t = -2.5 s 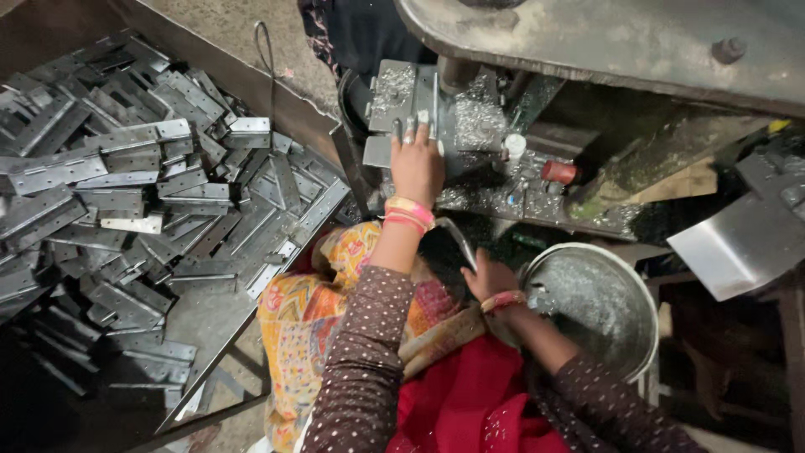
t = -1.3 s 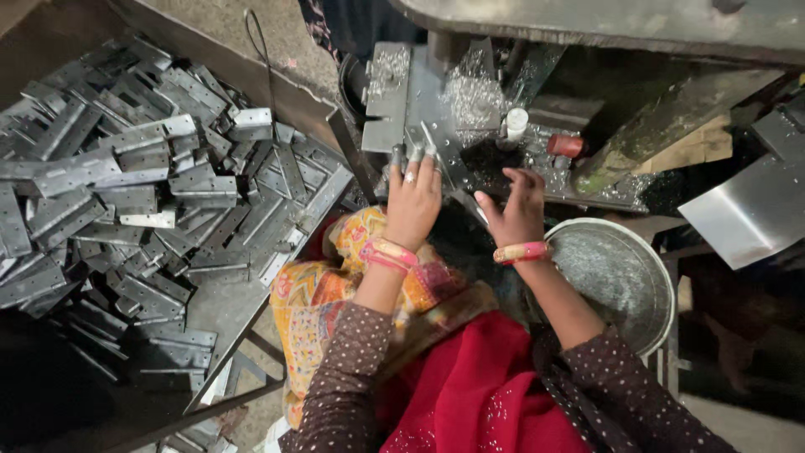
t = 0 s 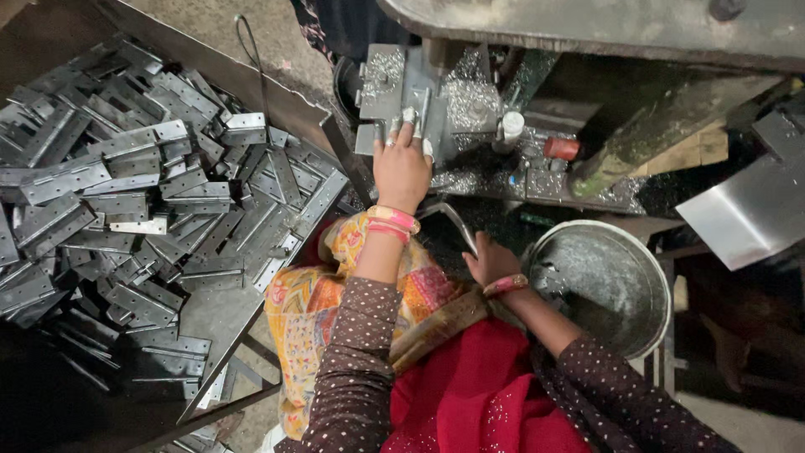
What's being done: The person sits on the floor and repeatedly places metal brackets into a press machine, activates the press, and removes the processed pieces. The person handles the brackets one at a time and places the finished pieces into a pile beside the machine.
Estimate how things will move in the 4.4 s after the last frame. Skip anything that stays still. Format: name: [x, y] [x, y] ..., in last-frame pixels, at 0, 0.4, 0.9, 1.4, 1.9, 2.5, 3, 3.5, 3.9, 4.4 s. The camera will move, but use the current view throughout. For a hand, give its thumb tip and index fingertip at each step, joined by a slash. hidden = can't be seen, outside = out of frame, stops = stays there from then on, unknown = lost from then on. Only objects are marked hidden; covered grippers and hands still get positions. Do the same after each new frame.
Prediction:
steel hinge bracket: [425, 118] [423, 99] [427, 93] [425, 81] [424, 75] [425, 68] stops
steel hinge bracket: hidden hidden hidden hidden hidden hidden hidden [146, 278] [138, 301] [403, 152]
bent metal press lever: [463, 229] [462, 216] [463, 209] [462, 209] [464, 223] [478, 199] [478, 187] [483, 181] [455, 192] [456, 203]
left hand: [426, 156]/[416, 143] [426, 136]/[418, 131] [430, 143]/[423, 135] [426, 132]/[420, 131] [425, 142]/[421, 140] [291, 302]/[271, 293] [264, 311]/[232, 306] [178, 277]/[158, 282] [154, 306]/[156, 302] [419, 189]/[416, 171]
right hand: [461, 258]/[478, 240] [461, 247]/[481, 229] [462, 244]/[485, 224] [461, 243]/[484, 223] [462, 249]/[482, 232] [493, 197]/[505, 186] [496, 195]/[509, 181] [498, 188]/[515, 180] [466, 203]/[477, 188] [459, 214]/[474, 199]

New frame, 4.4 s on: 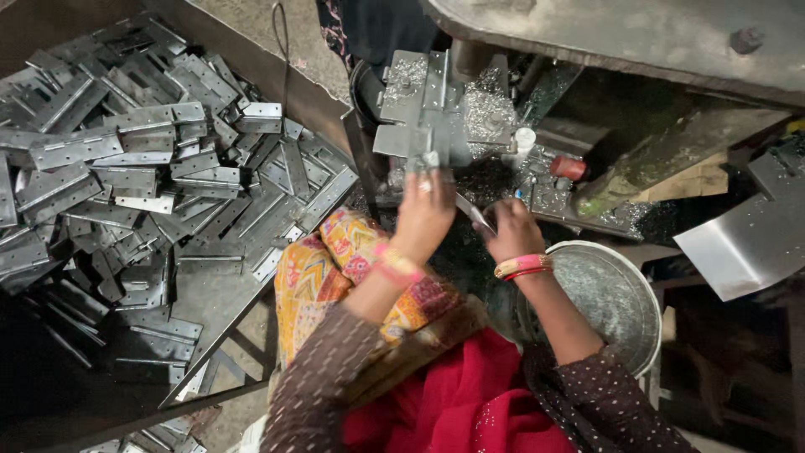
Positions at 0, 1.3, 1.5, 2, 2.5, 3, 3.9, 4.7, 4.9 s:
steel hinge bracket: [428, 154] [445, 105] [441, 109] [443, 95] [451, 88] [450, 73] [449, 132] [447, 138] [447, 126]
bent metal press lever: [473, 213] [472, 233] [469, 234] [472, 230] [473, 234] [473, 234] [488, 218] [478, 209] [475, 211]
left hand: [439, 193]/[439, 175] [444, 146]/[439, 143] [440, 163]/[434, 157] [440, 156]/[433, 154] [452, 142]/[447, 138] [443, 121]/[441, 124] [462, 165]/[459, 152] [463, 160]/[437, 148] [455, 145]/[436, 133]
right hand: [475, 225]/[491, 211] [471, 258]/[490, 245] [468, 263]/[486, 248] [466, 260]/[484, 246] [467, 261]/[484, 247] [469, 263]/[488, 251] [493, 208]/[525, 187] [488, 213]/[513, 193] [478, 228]/[505, 204]

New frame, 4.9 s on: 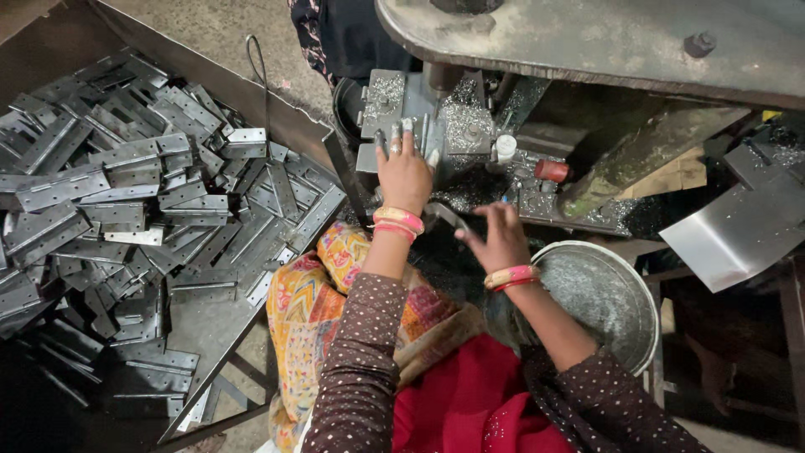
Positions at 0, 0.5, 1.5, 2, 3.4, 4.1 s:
steel hinge bracket: [424, 141] [421, 140] [421, 123] [425, 104] [427, 81] [427, 81]
steel hinge bracket: hidden hidden hidden hidden [130, 301] [180, 299]
bent metal press lever: [454, 221] [457, 226] [456, 242] [458, 242] [482, 201] [483, 205]
left hand: [431, 161]/[412, 150] [423, 175]/[410, 165] [422, 176]/[416, 165] [429, 158]/[427, 156] [146, 298]/[131, 292] [196, 305]/[177, 300]
right hand: [459, 238]/[482, 213] [456, 267]/[476, 232] [456, 273]/[474, 258] [456, 273]/[474, 260] [483, 226]/[503, 218] [480, 228]/[500, 221]

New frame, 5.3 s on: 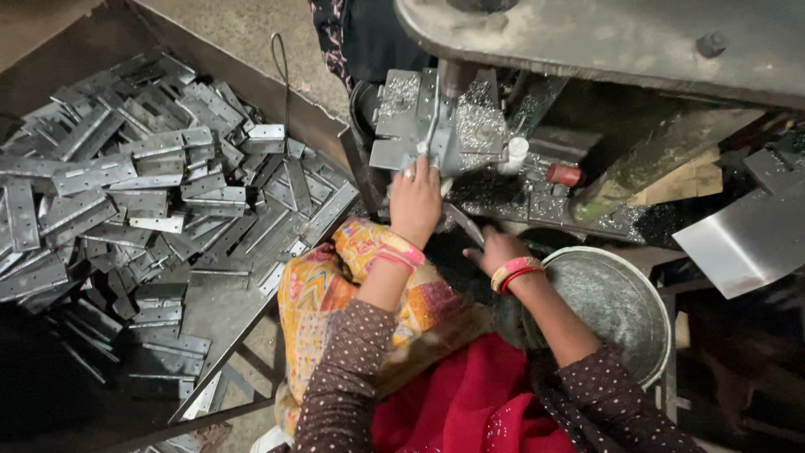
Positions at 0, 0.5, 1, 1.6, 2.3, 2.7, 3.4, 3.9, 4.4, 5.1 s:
steel hinge bracket: [429, 145] [436, 136] [435, 125] [437, 119] [438, 95] [438, 109] [410, 144] [430, 151] [435, 134] [436, 117]
left hand: [436, 181]/[432, 171] [440, 177]/[429, 165] [431, 164]/[426, 158] [436, 156]/[432, 157] [430, 134]/[430, 137] [437, 155]/[433, 156] [449, 148]/[449, 135] [440, 179]/[427, 170] [436, 166]/[428, 160] [431, 156]/[429, 152]
right hand: [466, 253]/[489, 239] [466, 254]/[488, 239] [465, 254]/[487, 236] [465, 256]/[488, 239] [463, 261]/[484, 247] [467, 232]/[490, 216] [472, 219]/[500, 195] [468, 223]/[493, 198] [461, 272]/[480, 256] [465, 261]/[486, 239]

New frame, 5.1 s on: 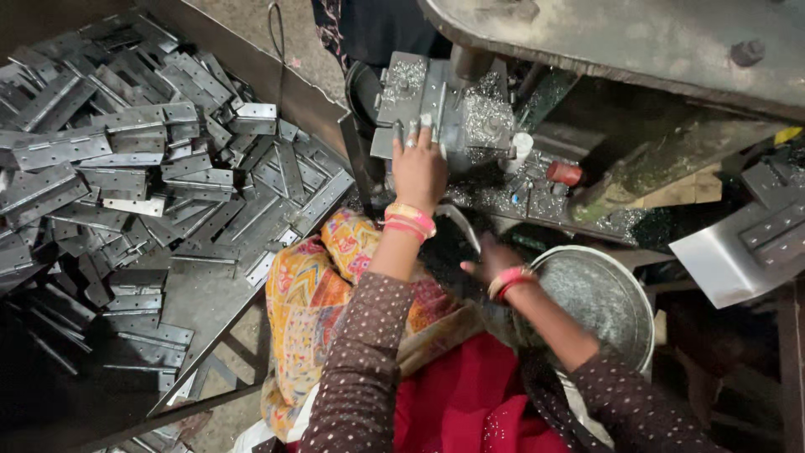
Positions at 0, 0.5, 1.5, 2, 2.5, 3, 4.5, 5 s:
steel hinge bracket: [440, 109] [444, 97] [442, 76] stops
steel hinge bracket: hidden hidden hidden [59, 295] [73, 307] [194, 282] [415, 142] [437, 132]
bent metal press lever: [464, 226] [463, 231] [489, 205] [494, 201] [495, 201] [483, 218] [464, 222] [459, 230]
left hand: [436, 153]/[434, 148] [441, 149]/[437, 148] [203, 252]/[199, 246] [110, 283]/[67, 288] [75, 292]/[76, 294] [190, 289]/[188, 283] [430, 167]/[408, 141] [443, 154]/[430, 139]
right hand: [463, 262]/[485, 240] [461, 265]/[482, 246] [483, 229]/[515, 214] [488, 228]/[513, 214] [489, 227]/[516, 211] [474, 240]/[494, 221] [460, 255]/[484, 238] [461, 263]/[480, 249]

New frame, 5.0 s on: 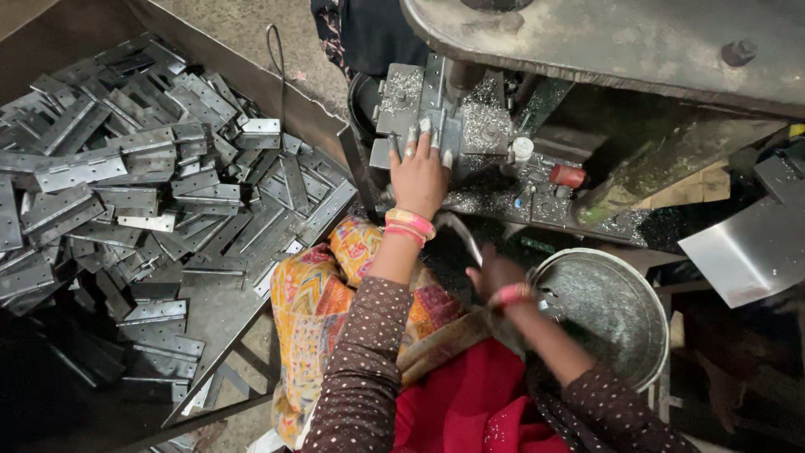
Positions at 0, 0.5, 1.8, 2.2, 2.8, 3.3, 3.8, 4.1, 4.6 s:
steel hinge bracket: [438, 138] [438, 125] [442, 90] [441, 109] [440, 125] [432, 145] [438, 135] [438, 136] [438, 122]
left hand: [445, 160]/[431, 146] [437, 160]/[430, 153] [433, 131]/[433, 132] [439, 156]/[437, 151] [447, 164]/[449, 147] [442, 176]/[427, 161] [435, 179]/[428, 165] [438, 173]/[429, 169] [438, 162]/[430, 160]
right hand: [468, 270]/[487, 256] [468, 261]/[491, 243] [467, 271]/[488, 258] [483, 237]/[498, 212] [476, 228]/[503, 208] [464, 258]/[488, 237] [463, 269]/[482, 253] [465, 262]/[488, 248] [466, 260]/[492, 244]

